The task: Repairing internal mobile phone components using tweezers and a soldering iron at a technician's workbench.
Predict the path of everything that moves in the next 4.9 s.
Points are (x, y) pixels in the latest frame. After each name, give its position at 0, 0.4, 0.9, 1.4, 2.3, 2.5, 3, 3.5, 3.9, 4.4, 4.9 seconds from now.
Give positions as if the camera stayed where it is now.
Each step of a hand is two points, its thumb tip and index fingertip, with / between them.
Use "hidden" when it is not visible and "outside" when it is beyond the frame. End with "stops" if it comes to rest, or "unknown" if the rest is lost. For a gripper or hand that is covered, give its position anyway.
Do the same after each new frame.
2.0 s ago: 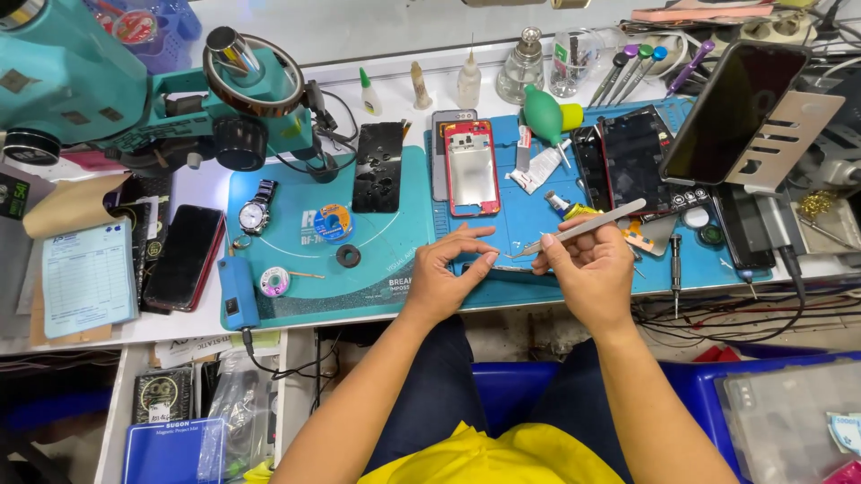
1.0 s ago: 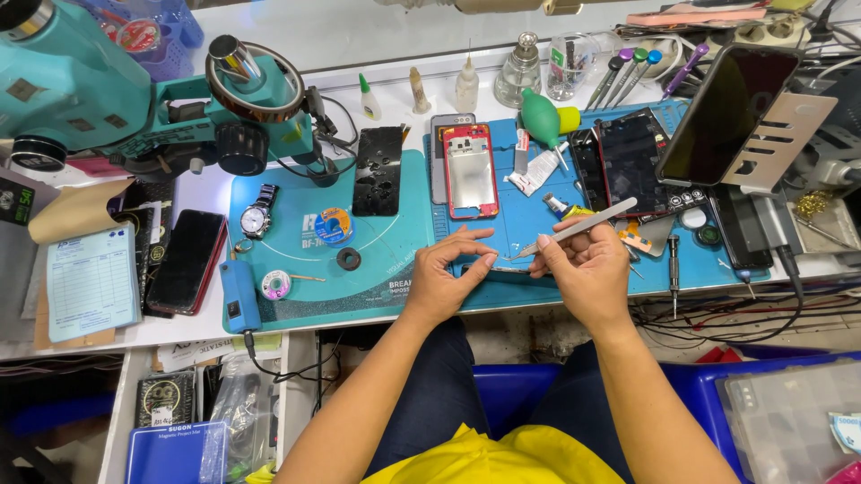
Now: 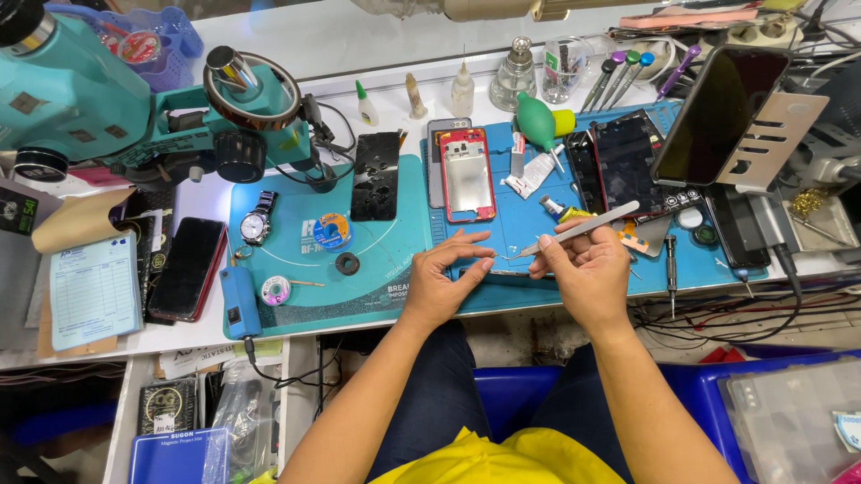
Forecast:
silver metal tweezers: (579, 230) (619, 267) (592, 276) (588, 275) (586, 274) (586, 272) (587, 272) (585, 270) (587, 270) (584, 269) (614, 274)
left hand: (493, 260)/(492, 253) (493, 267)/(494, 253) (503, 279)/(499, 249) (507, 281)/(505, 255) (511, 284)/(508, 270) stops
right hand: (544, 239)/(556, 232) (583, 263)/(596, 265) (557, 273)/(569, 279) (555, 272)/(567, 273) (554, 272)/(562, 273) (552, 272)/(562, 272) (555, 272)/(566, 272) (551, 271)/(562, 270) (554, 271)/(564, 269) (551, 271)/(562, 270) (581, 260)/(587, 262)

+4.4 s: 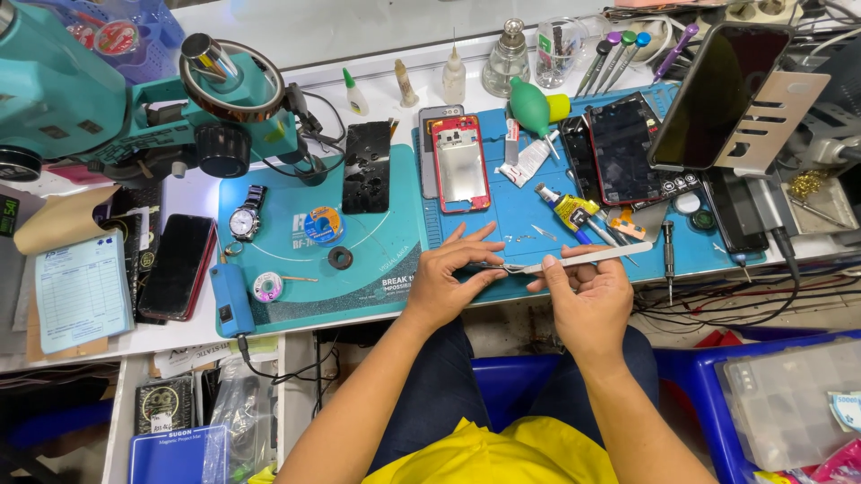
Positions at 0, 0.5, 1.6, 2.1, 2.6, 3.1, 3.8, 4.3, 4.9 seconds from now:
silver metal tweezers: (581, 258) (612, 263) (579, 263) (583, 263) (585, 264) (534, 327) (527, 315) (528, 320) (538, 309)
left hand: (506, 273)/(503, 263) (506, 274)/(501, 262) (505, 274)/(503, 264) (506, 274)/(502, 261) (505, 274)/(501, 265) (506, 274)/(502, 263) (491, 275)/(454, 211) (493, 290)/(474, 220) (500, 272)/(497, 256)
right hand: (548, 260)/(559, 259) (578, 249)/(584, 251) (542, 250)/(537, 262) (546, 250)/(541, 261) (549, 250)/(544, 261) (513, 316)/(529, 327) (511, 301)/(524, 312) (513, 304)/(525, 314) (519, 299)/(528, 310)

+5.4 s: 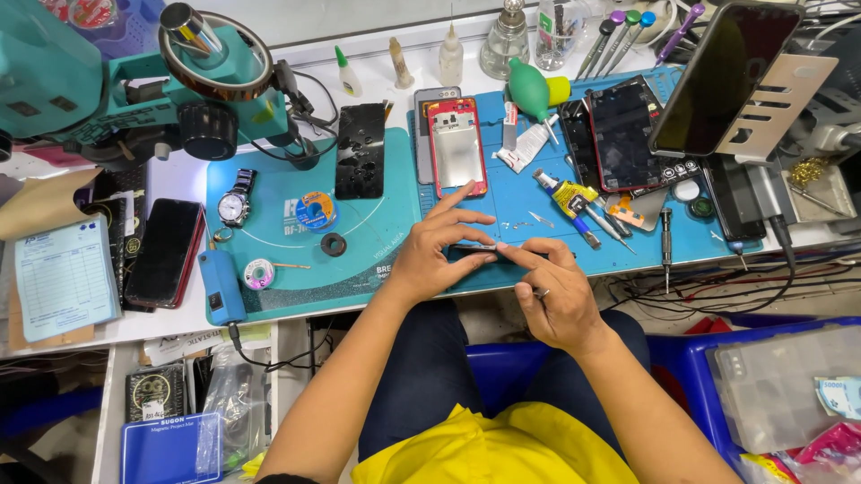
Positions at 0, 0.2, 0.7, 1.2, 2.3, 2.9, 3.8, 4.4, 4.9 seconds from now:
silver metal tweezers: (542, 293) (543, 293) (545, 291) (546, 304) (545, 267) (499, 230) (487, 226) (518, 254) (543, 219)
thin black smartphone: (498, 249) (498, 248) (500, 251) (499, 260) (507, 270) (488, 265) (488, 262) (501, 258) (493, 183)
left hand: (495, 258)/(493, 245) (495, 257)/(492, 246) (495, 260)/(493, 247) (494, 264)/(493, 253) (497, 276)/(492, 262) (494, 274)/(487, 237) (494, 269)/(484, 227) (493, 267)/(479, 215) (512, 235)/(480, 163)
right hand: (519, 285)/(525, 299) (520, 283)/(526, 300) (524, 283)/(528, 298) (523, 294)/(531, 307) (536, 271)/(538, 270) (507, 265)/(516, 268) (503, 261)/(516, 263) (532, 263)/(537, 260) (503, 219)/(511, 222)

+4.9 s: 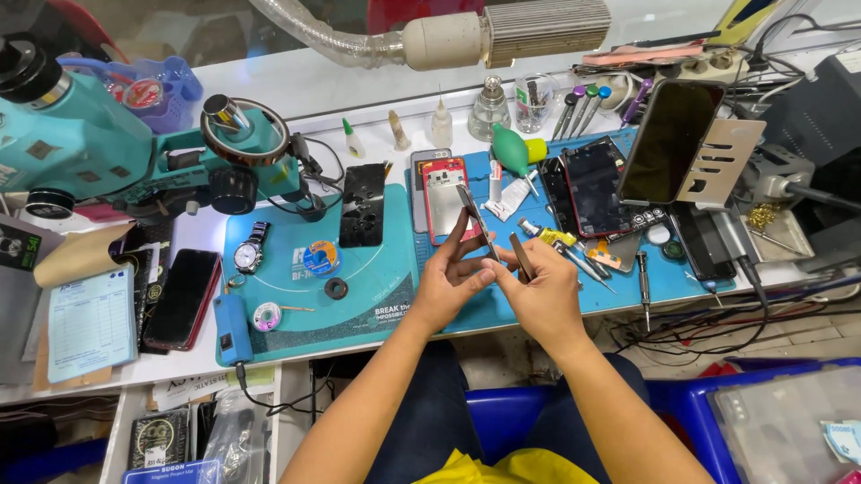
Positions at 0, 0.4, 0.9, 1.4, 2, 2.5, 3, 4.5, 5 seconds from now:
silver metal tweezers: (523, 259) (528, 245) (530, 229) (527, 229) (532, 226) (529, 225) (528, 224) (524, 227) (521, 229)
thin black smartphone: (478, 229) (481, 249) stops
right hand: (487, 260)/(495, 262) (496, 251)/(490, 249) (493, 244)/(494, 250) (495, 246)/(498, 255) (497, 247)/(499, 253) (497, 247)/(499, 253) (497, 244)/(499, 252) (504, 252)/(502, 255) (503, 252)/(499, 256)

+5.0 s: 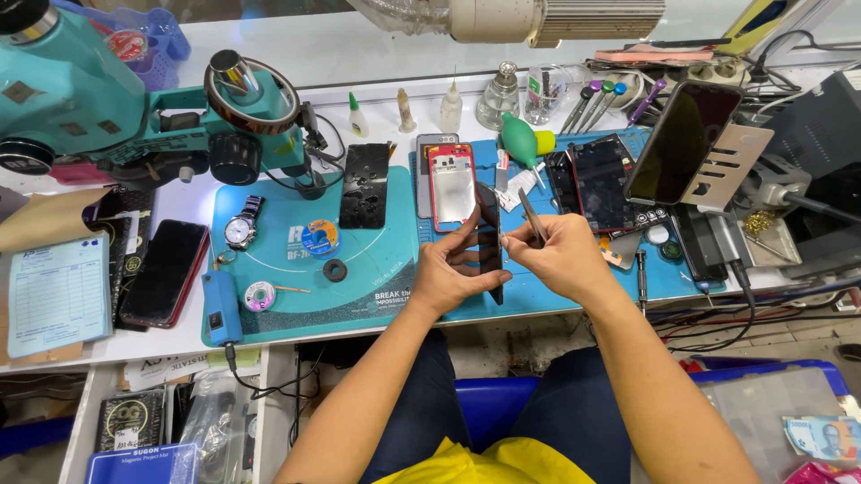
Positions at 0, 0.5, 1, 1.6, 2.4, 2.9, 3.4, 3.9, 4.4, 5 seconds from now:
silver metal tweezers: (533, 221) (534, 217) (537, 216) (535, 217) (527, 256) (488, 271) (591, 227) (571, 254) (555, 255) (555, 254)
thin black smartphone: (490, 243) (485, 241) (486, 241) (485, 242) (488, 249) (474, 272) (489, 280) stops
left hand: (508, 280)/(480, 209) (506, 278)/(479, 209) (505, 277)/(480, 207) (504, 278)/(479, 208) (511, 279)/(464, 216) (472, 282)/(463, 224) (470, 275)/(467, 235) (472, 269)/(470, 248) stops
right hand: (512, 243)/(508, 247) (502, 237)/(499, 242) (497, 235)/(501, 242) (498, 236)/(502, 245) (501, 261)/(504, 261) (487, 276)/(501, 290) (577, 223)/(549, 227) (538, 242)/(541, 241) (514, 246)/(521, 251) (516, 246)/(522, 251)

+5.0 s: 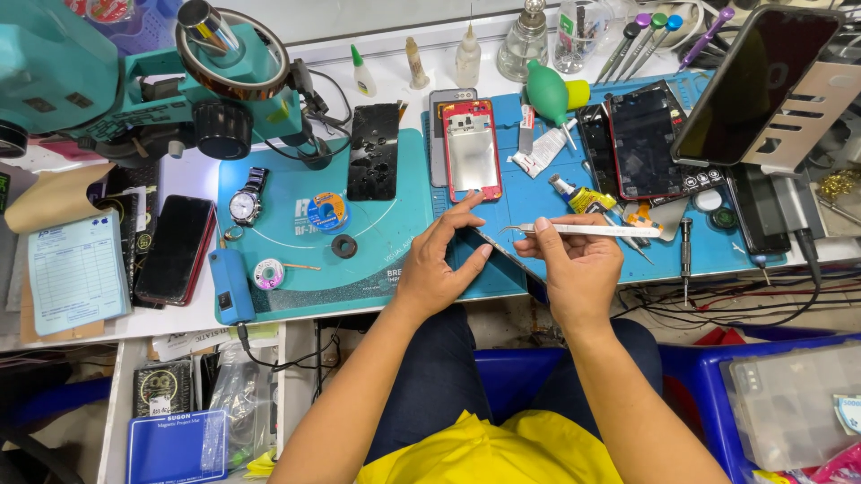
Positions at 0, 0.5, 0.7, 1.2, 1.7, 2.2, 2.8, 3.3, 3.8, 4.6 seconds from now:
left hand: (490, 247)/(484, 226) (490, 247)/(484, 226) (490, 247)/(483, 227) (489, 248)/(482, 241) stops

